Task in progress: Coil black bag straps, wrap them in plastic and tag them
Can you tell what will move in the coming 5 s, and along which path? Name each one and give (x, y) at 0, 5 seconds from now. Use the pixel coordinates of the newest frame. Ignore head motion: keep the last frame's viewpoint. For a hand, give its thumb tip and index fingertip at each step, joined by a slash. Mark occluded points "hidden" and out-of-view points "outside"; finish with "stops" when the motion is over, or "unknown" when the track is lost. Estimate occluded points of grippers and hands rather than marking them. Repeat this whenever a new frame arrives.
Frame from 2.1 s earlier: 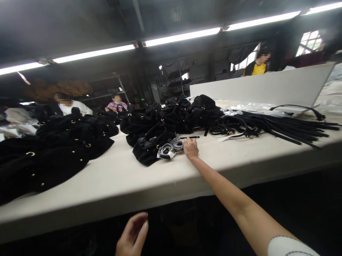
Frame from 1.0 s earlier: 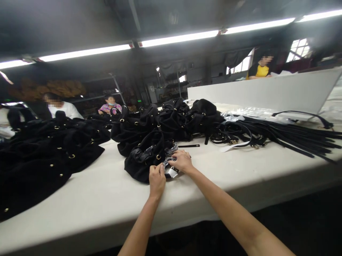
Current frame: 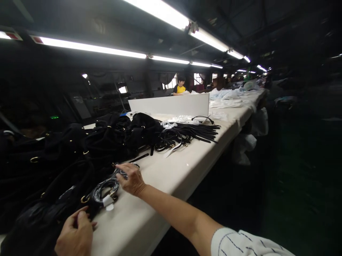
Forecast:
right hand: (118, 176)/(117, 167) outside

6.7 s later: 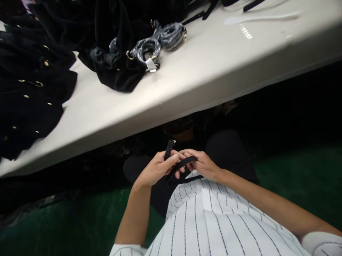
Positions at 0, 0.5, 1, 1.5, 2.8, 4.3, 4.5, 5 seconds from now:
black strap with gold buckle and clasps: (182, 162) (181, 151) (179, 150) (168, 150) (165, 178) (184, 146) (176, 137) (167, 162)
left hand: (179, 155)/(185, 162) (172, 149)/(177, 144) (163, 149)/(172, 151) (161, 148)/(169, 145) (140, 152)/(142, 146) (158, 164)/(165, 161) (147, 155)/(152, 150) (152, 154)/(150, 152)
right hand: (185, 155)/(177, 155) (206, 143)/(201, 154) (199, 143)/(192, 146) (181, 145)/(176, 149) (173, 183)/(176, 188) (203, 135)/(204, 135) (197, 138)/(196, 136) (173, 170)/(173, 172)

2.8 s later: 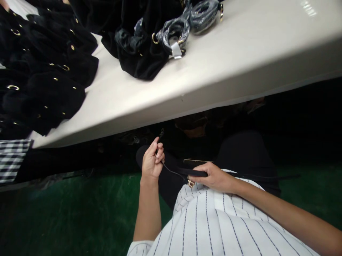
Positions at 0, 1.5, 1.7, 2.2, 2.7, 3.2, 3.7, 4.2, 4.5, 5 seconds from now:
black strap with gold buckle and clasps: (181, 172) (204, 142) (196, 132) (185, 157) (189, 161) (207, 157) (212, 155) (210, 156) (214, 156) (208, 152)
left hand: (156, 143)/(158, 137) (175, 157)/(182, 155) (165, 147)/(169, 143) (169, 147)/(167, 144) (174, 153)/(172, 152) (162, 153)/(161, 149) (171, 157)/(165, 148) (166, 158)/(161, 150) (162, 156)/(164, 152) (164, 156)/(165, 152)
right hand: (190, 179)/(191, 184) (226, 134)/(227, 134) (219, 135)/(217, 133) (191, 166)/(189, 167) (196, 166)/(193, 163) (240, 153)/(236, 151) (250, 150)/(246, 147) (251, 151)/(246, 147) (247, 153)/(241, 148) (240, 155)/(231, 148)

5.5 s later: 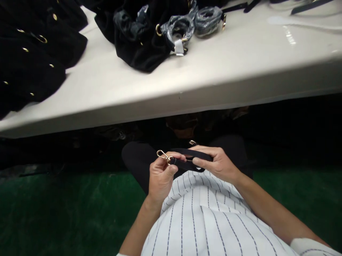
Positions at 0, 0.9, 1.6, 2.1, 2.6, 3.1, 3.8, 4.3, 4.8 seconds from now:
black strap with gold buckle and clasps: (188, 158) (187, 157) (176, 162) (177, 165) (176, 173) (183, 163) (189, 161) (194, 162) (197, 167)
left hand: (177, 165)/(178, 156) (176, 157)/(179, 156) (129, 150)/(130, 149) (133, 155)/(134, 154) (131, 159)/(132, 156) (176, 168)/(178, 163) (188, 167)/(189, 169) (194, 172)/(199, 170) (195, 177)/(200, 176)
right hand: (194, 161)/(186, 156) (192, 167)/(189, 169) (208, 177)/(199, 174) (201, 168)/(200, 177) unknown

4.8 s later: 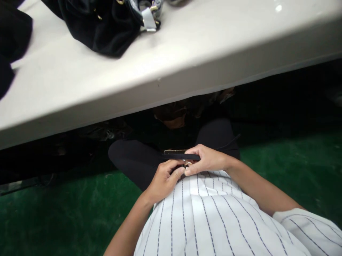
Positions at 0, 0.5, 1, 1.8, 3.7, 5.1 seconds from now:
black strap with gold buckle and clasps: (183, 158) (183, 155) (195, 133) (201, 130) (178, 146) (183, 153)
left hand: (182, 168)/(187, 165) (185, 165)/(186, 165) (176, 152)/(182, 148) (192, 164)/(197, 155) (159, 144)/(165, 144) (163, 148)/(173, 146)
right hand: (185, 176)/(190, 168) (185, 171)/(187, 164) (248, 95)/(234, 116) (273, 121)/(256, 139) (237, 130)/(235, 133) (197, 156)/(195, 164)

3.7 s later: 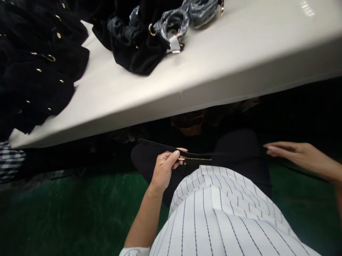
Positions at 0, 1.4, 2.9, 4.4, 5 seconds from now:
black strap with gold buckle and clasps: (198, 155) (203, 164) (194, 158) (196, 160) (196, 162)
left hand: (180, 152)/(185, 152) (184, 156)/(194, 155) (179, 153)/(182, 149) (187, 161)/(189, 153) (194, 166)/(197, 157)
right hand: (268, 144)/(265, 147) (219, 168)/(216, 176) (219, 166)/(210, 166) (222, 165)/(215, 166) (219, 158)/(212, 153)

